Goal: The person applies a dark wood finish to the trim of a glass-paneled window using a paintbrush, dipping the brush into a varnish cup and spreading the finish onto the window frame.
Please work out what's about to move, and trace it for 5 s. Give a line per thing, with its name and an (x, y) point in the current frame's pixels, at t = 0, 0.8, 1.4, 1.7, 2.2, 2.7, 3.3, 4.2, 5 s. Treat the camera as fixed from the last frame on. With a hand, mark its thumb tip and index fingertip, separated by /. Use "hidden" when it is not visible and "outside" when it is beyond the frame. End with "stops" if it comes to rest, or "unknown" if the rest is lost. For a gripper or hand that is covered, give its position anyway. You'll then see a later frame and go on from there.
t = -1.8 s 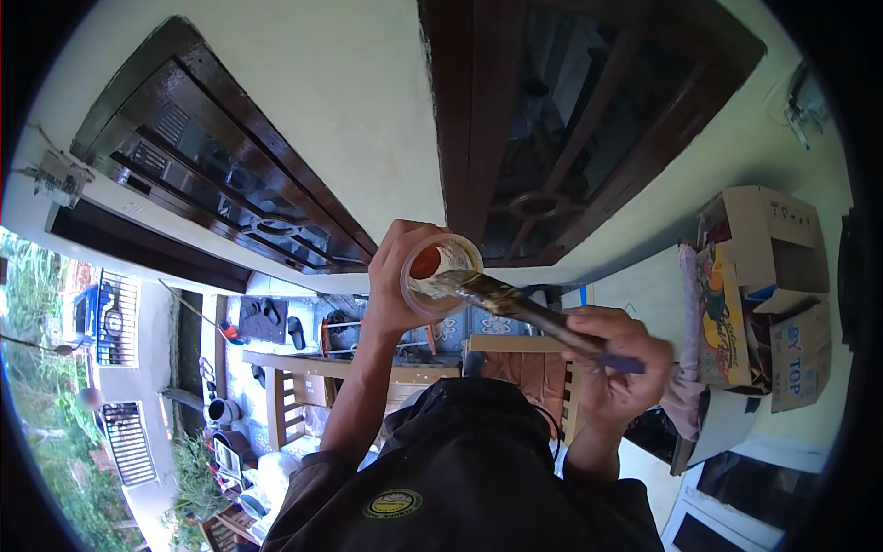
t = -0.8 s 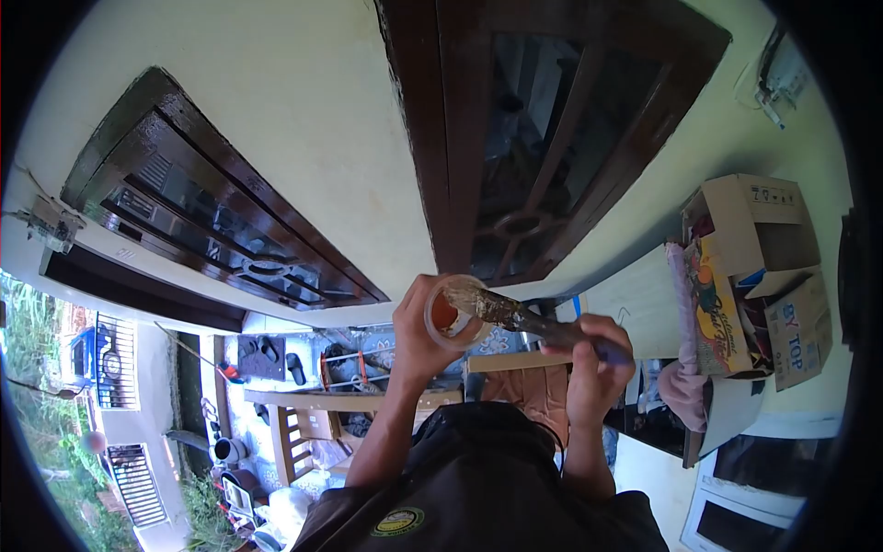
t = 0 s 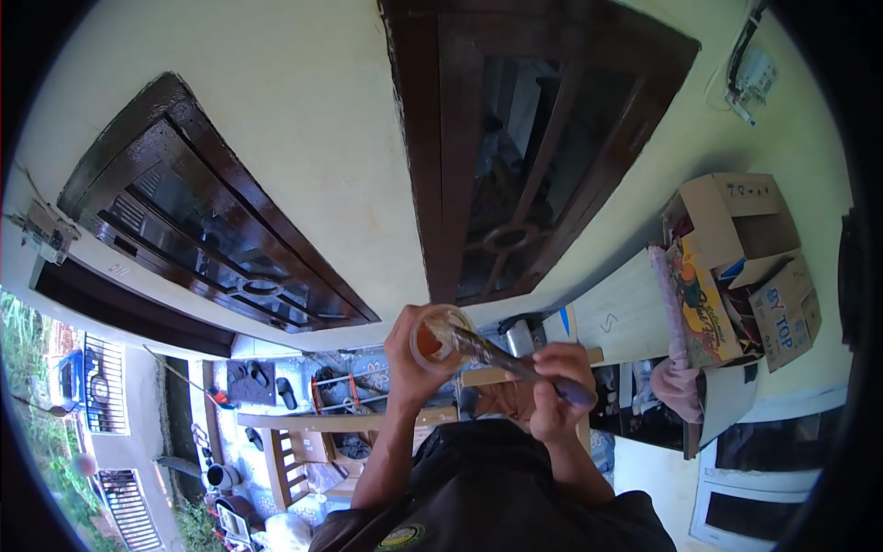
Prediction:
clear plastic varnish cup: (439, 338) (429, 371) (452, 360) (467, 340) (473, 308) (452, 349) (436, 354) (426, 355) (420, 352)
paintbrush with purple handle: (505, 362) (484, 393) (503, 347) (516, 338) (534, 249) (530, 137) (519, 164) (526, 132) (506, 170)
left hand: (465, 348)/(443, 315) (451, 381)/(426, 348) (481, 371)/(455, 337) (497, 348)/(472, 314) (507, 308)/(477, 281) (486, 346)/(455, 327) (463, 351)/(439, 330) (462, 351)/(429, 335) (456, 350)/(424, 333)
right hand: (538, 379)/(545, 362) (528, 415)/(535, 391) (550, 359)/(535, 352) (556, 330)/(544, 327) (581, 266)/(565, 246) (530, 159)/(541, 148) (516, 172)/(529, 162) (522, 149)/(535, 138) (507, 187)/(517, 179)

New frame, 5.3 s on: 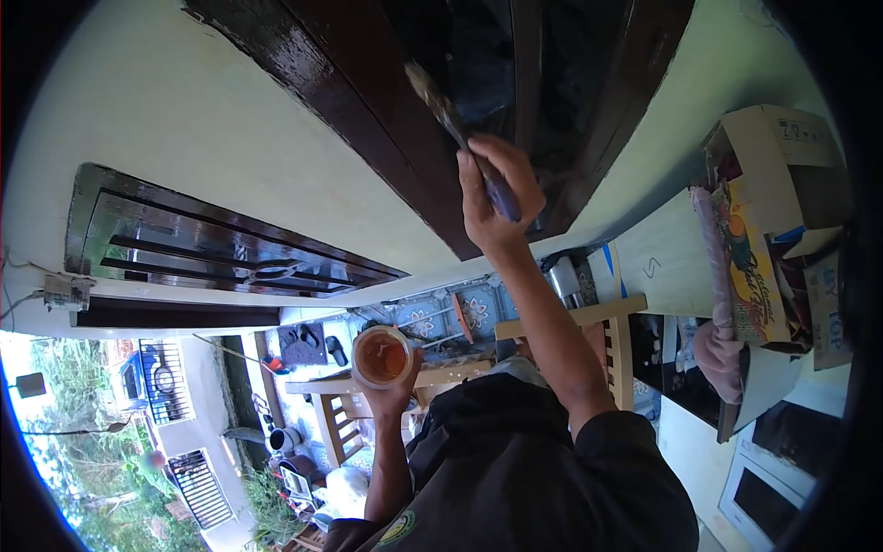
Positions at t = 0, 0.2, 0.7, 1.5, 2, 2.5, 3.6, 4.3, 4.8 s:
clear plastic varnish cup: (382, 356) (384, 355) (380, 354) (383, 359) (386, 359) (388, 361) (387, 368) (391, 370) (404, 366)
paintbrush with purple handle: (459, 134) (442, 74) (457, 159) (466, 157) (465, 169) (435, 64) (468, 177) (476, 184) (488, 217)
left hand: (420, 353)/(388, 334) (422, 349)/(389, 332) (420, 349)/(386, 331) (422, 354)/(389, 337) (425, 355)/(391, 337) (425, 355)/(391, 338) (426, 362)/(392, 347) (430, 365)/(397, 348) (442, 361)/(410, 343)
right hand: (466, 155)/(477, 142) (440, 93)/(457, 76) (462, 172)/(470, 162) (471, 176)/(483, 164) (469, 185)/(477, 173) (434, 82)/(450, 64) (470, 189)/(477, 177) (480, 195)/(487, 184) (491, 224)/(497, 214)

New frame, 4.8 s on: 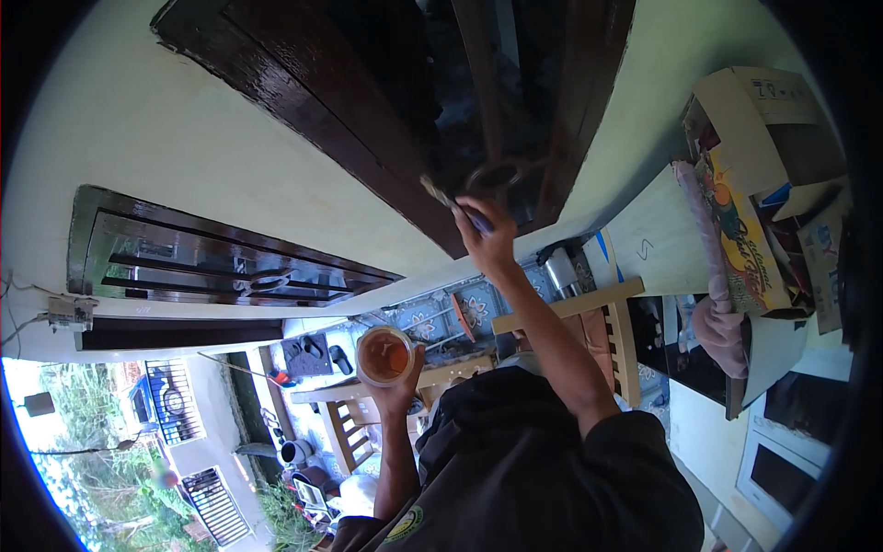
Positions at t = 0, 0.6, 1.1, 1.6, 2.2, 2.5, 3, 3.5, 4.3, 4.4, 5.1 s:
clear plastic varnish cup: (386, 356) (421, 355) (387, 395) (390, 397) (375, 428) (375, 428) (346, 442) (335, 432) (355, 447) (359, 446) (344, 412)
paintbrush with purple handle: (457, 206) (511, 286) (452, 319) (433, 394) (388, 425) (400, 414) (411, 477) (365, 494) (374, 485) (376, 492) (405, 424)
left hand: (423, 349)/(391, 333) (451, 356)/(425, 336) (420, 396)/(394, 379) (423, 400)/(394, 380) (403, 425)/(377, 414) (402, 426)/(377, 410) (361, 431)/(331, 422) (351, 423)/(323, 411) (369, 438)/(347, 429) (372, 438)/(351, 428) (381, 420)/(343, 387)
right hand: (461, 212)/(465, 201) (526, 297)/(533, 279) (466, 327)/(468, 317) (461, 387)/(460, 381) (410, 415)/(409, 409) (435, 401)/(421, 407) (445, 494)/(450, 473) (396, 516)/(375, 522) (401, 506)/(375, 502) (401, 506)/(378, 503) (439, 441)/(437, 426)

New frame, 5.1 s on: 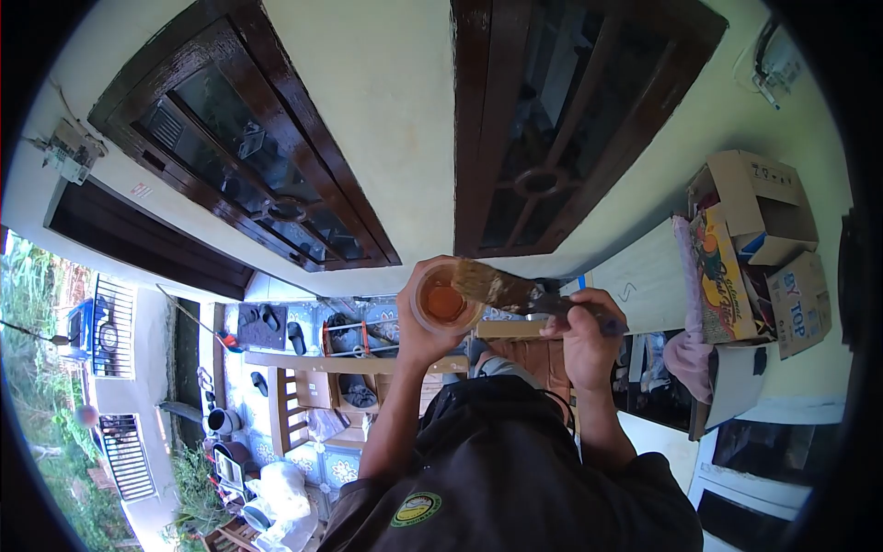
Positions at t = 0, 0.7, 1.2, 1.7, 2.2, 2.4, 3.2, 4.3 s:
clear plastic varnish cup: (444, 297) (498, 254) (445, 242) (433, 245) (432, 253) (429, 258) (449, 258) (427, 271)
paintbrush with purple handle: (533, 298) (584, 237) (675, 106) (672, 80) (649, 68) (670, 79) (644, 66) (635, 62)
left hand: (485, 309)/(459, 265) (535, 266)/(510, 227) (477, 256)/(456, 231) (466, 258)/(442, 235) (464, 266)/(441, 243) (462, 271)/(438, 249) (477, 266)/(459, 247) (460, 276)/(436, 257)
right hand: (571, 310)/(567, 297) (602, 263)/(593, 257) (687, 127)/(681, 125) (680, 95)/(675, 92) (660, 81)/(657, 78) (677, 93)/(672, 89) (654, 74)/(648, 70) (645, 74)/(642, 70)

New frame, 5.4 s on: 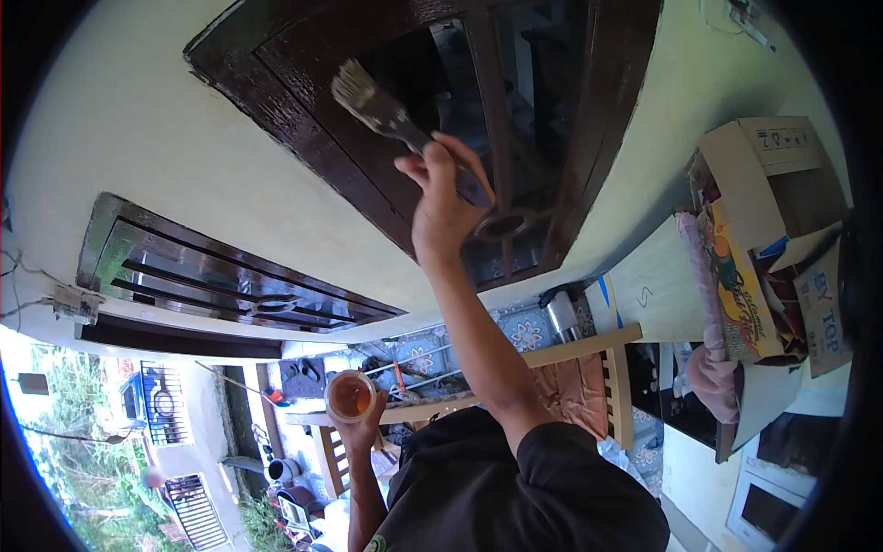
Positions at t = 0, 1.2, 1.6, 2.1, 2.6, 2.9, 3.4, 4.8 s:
clear plastic varnish cup: (352, 396) (375, 389) (360, 405) (359, 410) (357, 408) (356, 406) (349, 419) (337, 428)
paintbrush with purple handle: (407, 132) (523, 242) (444, 207) (298, 93) (284, 87) (283, 115) (270, 111) (227, 133)
left hand: (383, 393)/(359, 377) (409, 387)/(384, 371) (390, 399)/(364, 387) (387, 403)/(363, 393) unknown
right hand: (434, 147)/(436, 135) (549, 246)/(568, 220) (467, 215)/(473, 190) (306, 97)/(317, 74) (286, 78)/(295, 65) (291, 109)/(302, 92) (279, 114)/(286, 101) (246, 143)/(223, 124)

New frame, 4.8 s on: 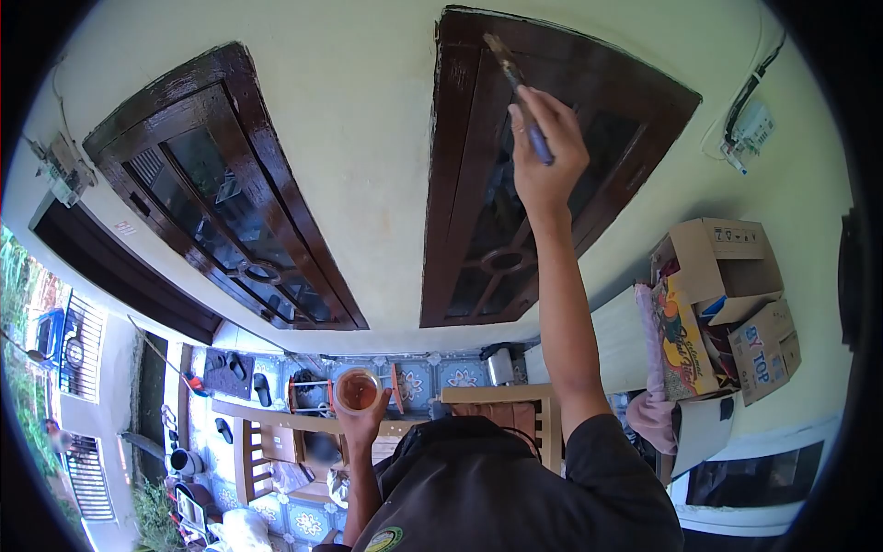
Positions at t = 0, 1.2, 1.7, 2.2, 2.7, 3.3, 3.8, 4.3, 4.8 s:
clear plastic varnish cup: (359, 391) (359, 398) (365, 406) (368, 414) (401, 371) (450, 353) (465, 341) (473, 323) (485, 321)
paintbrush with purple handle: (520, 92) (442, 330) (462, 352) (460, 358) (479, 390) (504, 363) (519, 345) (522, 328) (524, 318)
left hand: (391, 391)/(365, 373) (390, 397)/(366, 381) (399, 409)/(378, 392) (399, 416)/(375, 396) (419, 370)/(414, 342) (450, 354)/(462, 324) (471, 348)/(481, 313) (496, 332)/(484, 301) (507, 327)/(493, 298)
right hand: (523, 106)/(531, 89) (442, 338)/(439, 328) (465, 359)/(469, 345) (474, 375)/(479, 361) (499, 409)/(501, 388) (506, 376)/(506, 361) (528, 356)/(531, 340) (557, 334)/(549, 321) (561, 321)/(547, 320)

